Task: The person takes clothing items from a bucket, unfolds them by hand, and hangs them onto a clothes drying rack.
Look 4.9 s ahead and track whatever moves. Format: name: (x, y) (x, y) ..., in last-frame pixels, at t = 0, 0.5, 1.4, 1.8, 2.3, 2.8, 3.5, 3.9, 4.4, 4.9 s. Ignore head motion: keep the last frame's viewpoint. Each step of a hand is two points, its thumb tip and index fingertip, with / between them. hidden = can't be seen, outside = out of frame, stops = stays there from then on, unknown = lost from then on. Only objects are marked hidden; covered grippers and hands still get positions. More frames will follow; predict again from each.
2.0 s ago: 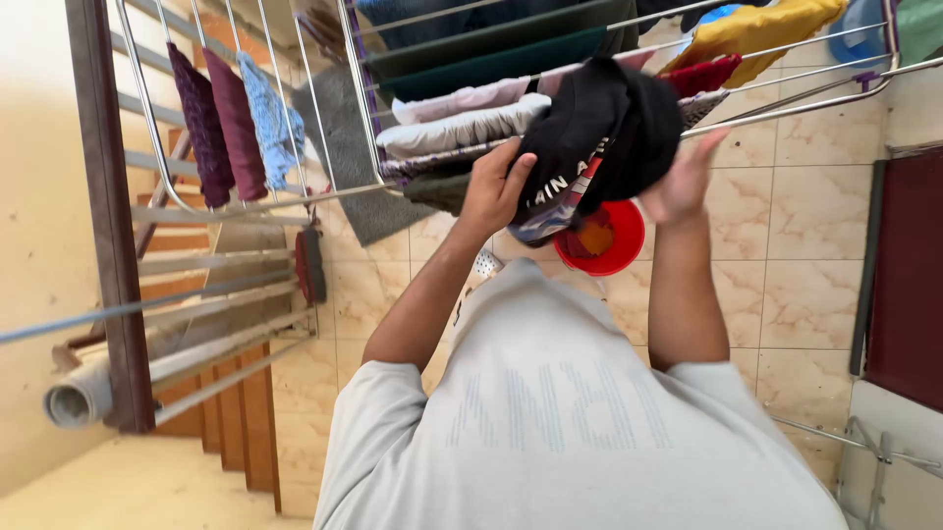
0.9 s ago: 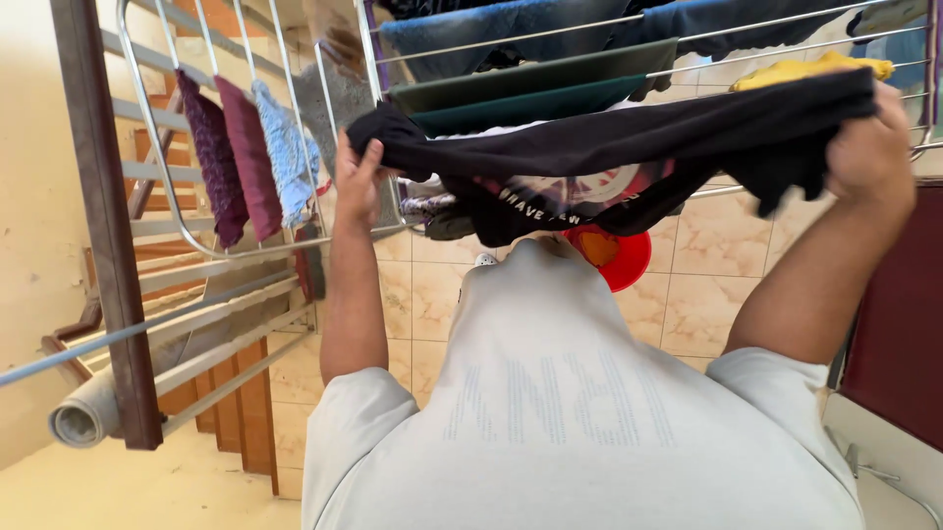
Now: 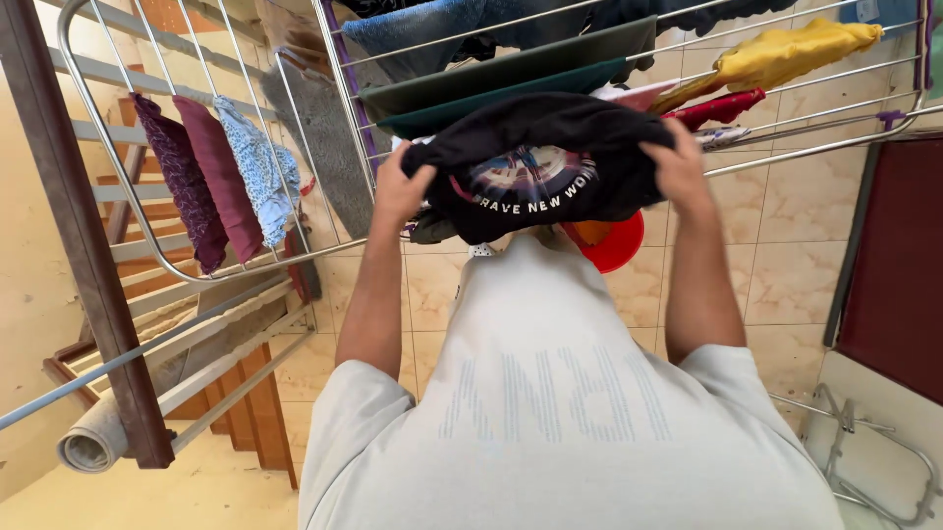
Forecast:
black printed T-shirt: (538, 165) (520, 54) outside outside outside outside outside outside outside outside
left hand: (431, 169)/(419, 150) (285, 17)/outside outside outside outside outside outside outside outside outside
right hand: (642, 147)/(646, 128) outside outside outside outside outside outside outside outside outside

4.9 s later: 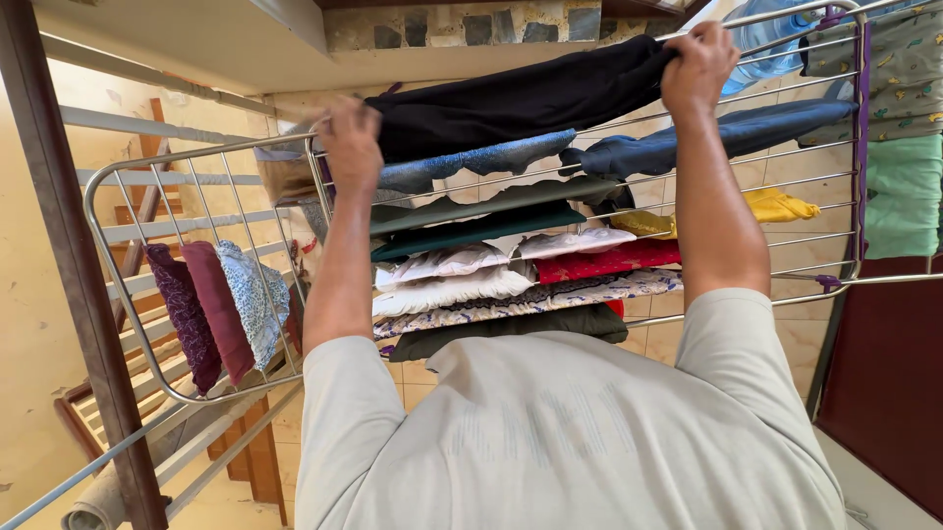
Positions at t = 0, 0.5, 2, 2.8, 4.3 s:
left hand: (369, 129)/(371, 116) (418, 114)/(399, 110) (412, 115)/(402, 125) (373, 89)/(370, 81) (375, 95)/(370, 88)
right hand: (682, 61)/(670, 48) (670, 60)/(681, 39) (623, 54)/(631, 60) (654, 53)/(661, 28) (641, 36)/(646, 37)

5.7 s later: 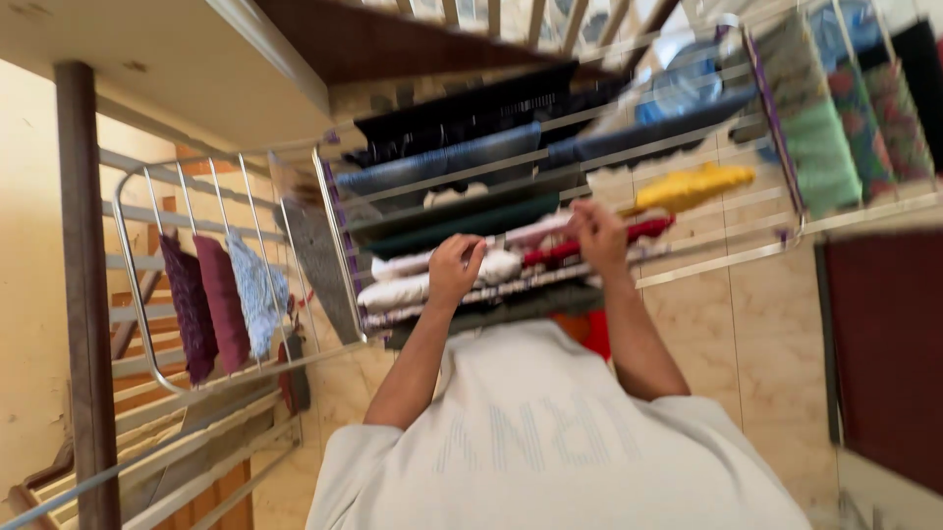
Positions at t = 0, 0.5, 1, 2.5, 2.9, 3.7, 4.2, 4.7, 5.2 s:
small yellow shorts: hidden (578, 328) (578, 328) (578, 328) (582, 322) (630, 420) (643, 514) (629, 517) outside
left hand: (483, 243)/(480, 243) (468, 382)/(467, 379) (509, 441)/(506, 437) (590, 372)/(591, 370) (586, 362)/(586, 360) (605, 421)/(600, 403) (646, 502)/(629, 482) (633, 519)/(617, 507) (619, 520)/(603, 506)
right hand: (579, 213)/(577, 205) (593, 360)/(590, 352) (651, 433)/(649, 427) (580, 352)/(581, 350) (580, 332)/(583, 324) (654, 416)/(647, 405) (662, 482)/(664, 465) (648, 517)/(642, 486) (652, 517)/(642, 493)

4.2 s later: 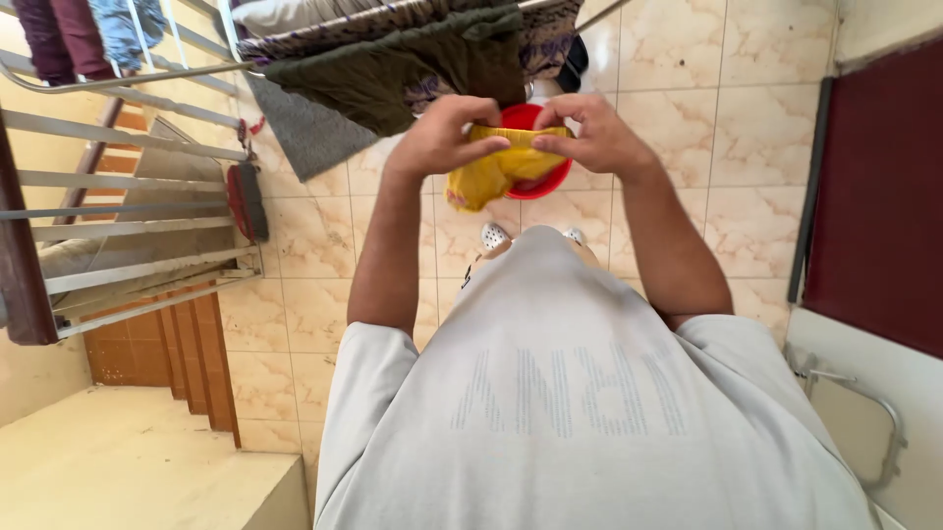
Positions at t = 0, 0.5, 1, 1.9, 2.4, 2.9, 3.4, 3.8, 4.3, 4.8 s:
small yellow shorts: (501, 165) (463, 113) (460, 134) (529, 129) (737, 106) (744, 94) (585, 117) (391, 91) (202, 7) outside
left hand: (505, 147)/(490, 130) (470, 126)/(454, 113) (451, 123)/(438, 114) (456, 107)/(438, 108) (678, 97)/(676, 80) (692, 87)/(702, 59) (510, 133)/(505, 123) (333, 149)/(321, 148) (172, 82)/(160, 82) (182, 49)/(171, 50)
right hand: (534, 145)/(541, 130) (495, 138)/(492, 102) (498, 137)/(488, 105) (596, 131)/(612, 125) (813, 122)/(836, 111) (814, 94)/(847, 53) (641, 71)/(651, 54) (424, 20)/(437, 11) outside outside

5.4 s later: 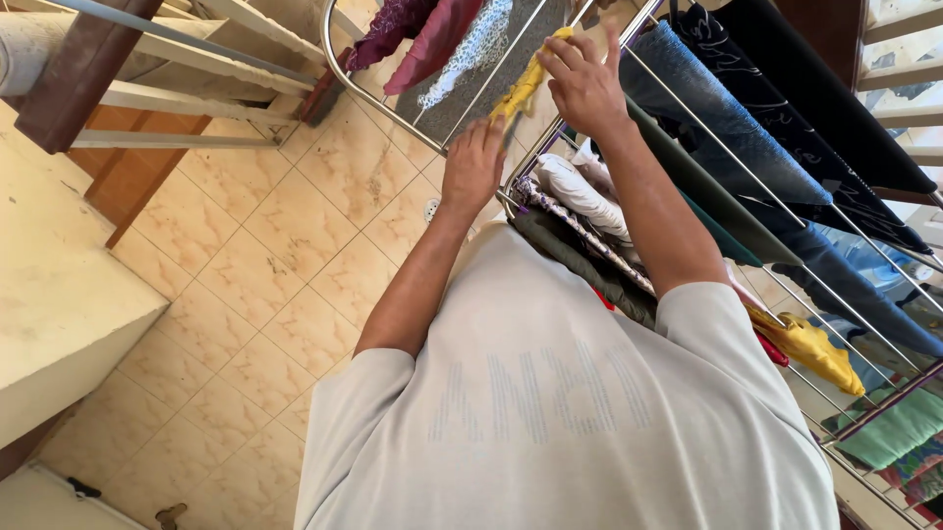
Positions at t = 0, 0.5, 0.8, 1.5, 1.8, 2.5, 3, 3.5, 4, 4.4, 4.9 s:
small yellow shorts: (526, 84) (522, 67) outside stops
dusty pink shirt: (572, 304) (572, 304) (572, 304) (572, 304) (572, 304) (572, 304) (593, 349) (624, 381) (594, 441) (681, 487) (656, 514)
left hand: (500, 154)/(497, 121) (482, 149)/(477, 125) (516, 165)/(515, 150) (597, 382)/(612, 379) (611, 450)/(621, 450) (593, 433)/(603, 429) (621, 380)/(624, 368) (611, 391)/(613, 376) (624, 464)/(634, 452) outside/(648, 528) (641, 483)/(649, 476)
right hand: (555, 84)/(540, 56) (581, 38)/outside (621, 135)/(645, 103) (634, 425)/(649, 418) (615, 497)/(630, 494) (565, 415)/(573, 408) (606, 370)/(603, 368) (622, 419)/(632, 414) outside/(643, 523) outside outside

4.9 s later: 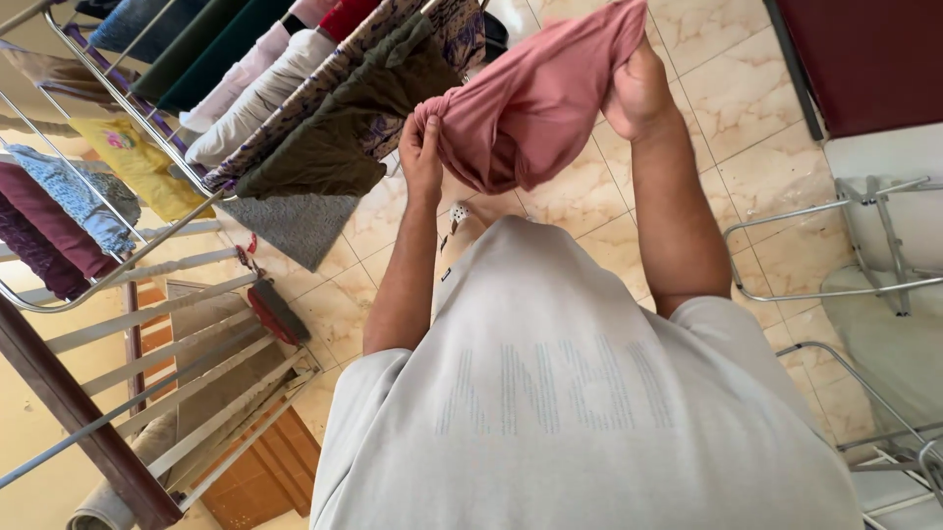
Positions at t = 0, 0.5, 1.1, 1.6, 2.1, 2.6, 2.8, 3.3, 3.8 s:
dusty pink shirt: (523, 106) (533, 108) (560, 90) (503, 103) (479, 110) (497, 97) (494, 102) (507, 120) (481, 116)
left hand: (431, 120)/(435, 110) (443, 140)/(440, 101) (444, 92)/(458, 79) unknown
right hand: (635, 14)/(580, 13) (658, 49)/(617, 34) (703, 82)/(765, 37) (653, 84)/(665, 75) (520, 57)/(525, 53) (567, 65)/(612, 1) (506, 161)/(533, 108) (553, 103)/(518, 75) (593, 141)/(597, 85)

